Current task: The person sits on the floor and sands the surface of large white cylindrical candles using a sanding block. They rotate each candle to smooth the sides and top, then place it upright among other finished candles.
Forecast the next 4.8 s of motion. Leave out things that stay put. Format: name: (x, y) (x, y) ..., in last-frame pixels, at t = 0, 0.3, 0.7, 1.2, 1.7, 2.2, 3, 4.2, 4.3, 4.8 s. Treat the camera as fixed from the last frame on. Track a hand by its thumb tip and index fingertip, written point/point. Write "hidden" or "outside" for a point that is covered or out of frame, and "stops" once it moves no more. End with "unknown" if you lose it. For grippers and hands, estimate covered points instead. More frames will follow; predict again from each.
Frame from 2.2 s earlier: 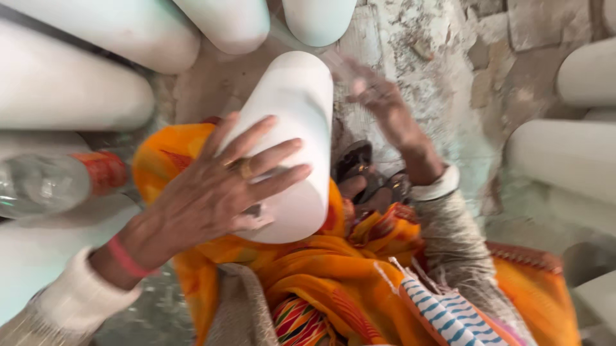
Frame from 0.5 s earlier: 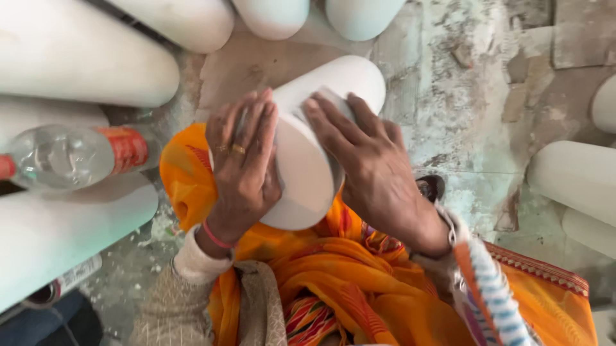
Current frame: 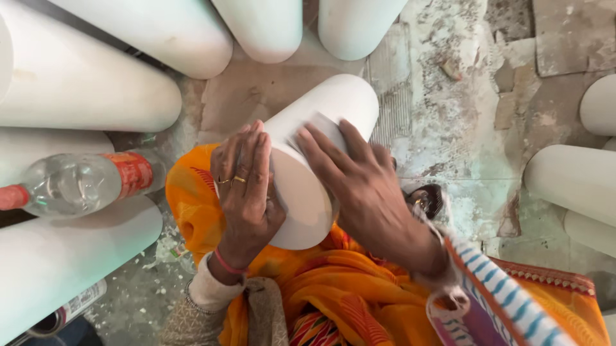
large white cylindrical candle: (303, 154) (300, 157) (298, 157) (297, 159) (293, 158) (296, 161) (298, 155) (293, 156) (289, 156) (296, 164)
folded grey sandpaper pad: (322, 135) (309, 131) (306, 134) (323, 141) (315, 153) (340, 143) (335, 166) (320, 141) (315, 146) (323, 139)
left hand: (264, 169)/(264, 132) (267, 174)/(263, 133) (264, 176)/(258, 140) (247, 176)/(242, 145) (244, 182)/(240, 148) (253, 179)/(249, 143) (251, 178)/(243, 142) (255, 179)/(246, 144) (260, 182)/(248, 149) (295, 195)/(298, 175)
right hand: (334, 179)/(310, 137) (321, 176)/(298, 142) (339, 186)/(308, 145) (330, 187)/(313, 143) (340, 190)/(307, 149) (341, 183)/(322, 145) (355, 205)/(330, 165) (335, 178)/(316, 145) (330, 169)/(302, 144) (367, 174)/(320, 156)

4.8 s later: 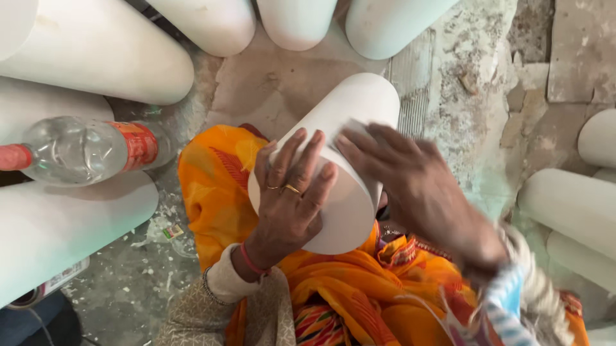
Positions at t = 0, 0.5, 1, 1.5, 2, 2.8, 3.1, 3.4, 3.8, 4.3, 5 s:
large white cylindrical candle: (329, 159) (332, 173) (346, 176) (340, 176) (343, 182) (336, 157) (346, 161) (351, 164) (356, 170) (353, 163) (332, 163)
folded grey sandpaper pad: (350, 136) (355, 131) (395, 132) (393, 134) (357, 122) (480, 145) (431, 57) (403, 80) (381, 71) (377, 60) (309, 76)
left hand: (321, 189)/(332, 171) (349, 190)/(375, 175) (378, 194)/(416, 193) (386, 216)/(412, 206) (386, 203)/(415, 190) (320, 130)/(342, 83) (346, 131)/(366, 88) (353, 138)/(399, 110) (365, 141)/(383, 97) (358, 133)/(373, 96) (312, 135)/(313, 90)
right hand: (388, 176)/(347, 154) (382, 177)/(346, 142) (432, 148)/(390, 135) (420, 170)/(399, 143) (399, 134)/(358, 127) (482, 132)/(465, 116) (483, 73)/(471, 86) (438, 62)/(425, 58) (430, 92)/(426, 23) (407, 195)/(413, 122) (406, 90)/(383, 67)

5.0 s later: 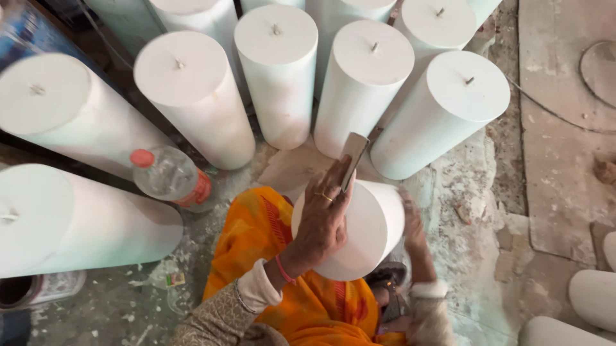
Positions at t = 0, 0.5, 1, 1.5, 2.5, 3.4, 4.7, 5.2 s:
large white cylindrical candle: (354, 226) (353, 214) (358, 207) (360, 214) (361, 215) (368, 216) (362, 228) (363, 234)
folded grey sandpaper pad: (351, 161) (330, 148) (336, 139) (343, 146) (303, 160) (316, 164) (338, 169) (359, 180)
left hand: (342, 204)/(353, 168) (322, 196)/(331, 153) (332, 190)/(337, 148) (334, 197)/(342, 157) (300, 211)/(305, 174) (301, 212)/(323, 168) (316, 217)/(334, 192) (316, 218)/(337, 183)
right hand: (413, 198)/(396, 182) (407, 204)/(399, 187) (390, 242)/(397, 210) (396, 245)/(394, 214) (355, 282)/(358, 238) (368, 275)/(375, 237) (415, 213)/(431, 186) (388, 191)/(370, 160)

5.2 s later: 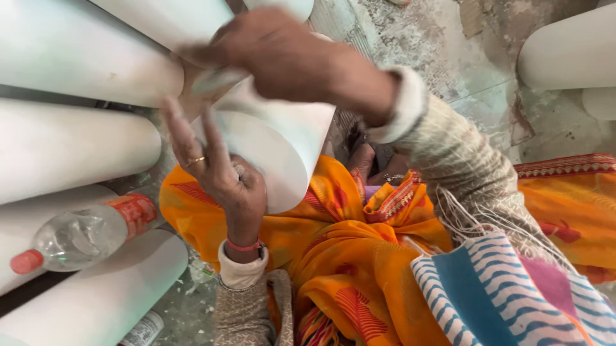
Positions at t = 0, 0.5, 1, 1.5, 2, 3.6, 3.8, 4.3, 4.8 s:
large white cylindrical candle: (274, 130) (249, 108) (239, 108) (240, 103) (239, 104) (238, 109) (237, 111) (239, 113) (240, 106)
folded grey sandpaper pad: (219, 79) (309, 85) (276, 134) (276, 132) (239, 143) (255, 150) (288, 99) (273, 133) (274, 135)
left hand: (220, 156)/(192, 109) (209, 149)/(146, 117) (158, 153)/(134, 135) (163, 142)/(143, 119) (159, 145)/(141, 124) (168, 144)/(144, 123) (163, 146)/(140, 123) (170, 143)/(145, 124) (182, 120)/(144, 105)
right hand: (262, 59)/(204, 45) (307, 97)/(299, 68) (284, 129)/(270, 100) (275, 144)/(266, 105) (263, 162)/(244, 123) (278, 159)/(257, 112) (296, 91)/(278, 71) (279, 145)/(268, 113) (290, 154)/(277, 110)

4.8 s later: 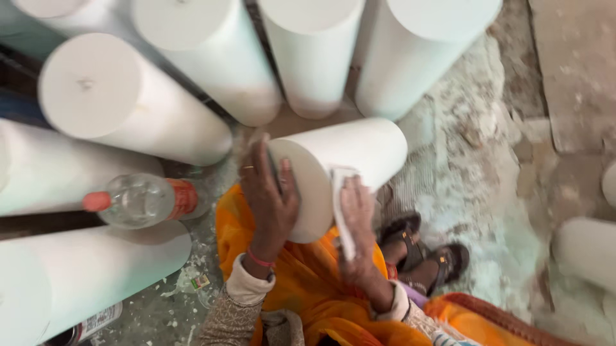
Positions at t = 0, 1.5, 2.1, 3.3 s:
large white cylindrical candle: (332, 173) (347, 182) (344, 176) (252, 132)
folded grey sandpaper pad: (344, 207) (380, 163) (428, 185) (447, 207)
left hand: (283, 161)/(263, 137) (306, 166)/(294, 133) (304, 151)/(291, 119) (238, 70)/(216, 31)
right hand: (351, 229)/(355, 188) (386, 172)/(381, 143) (423, 180)/(429, 161) (465, 194)/(443, 196)

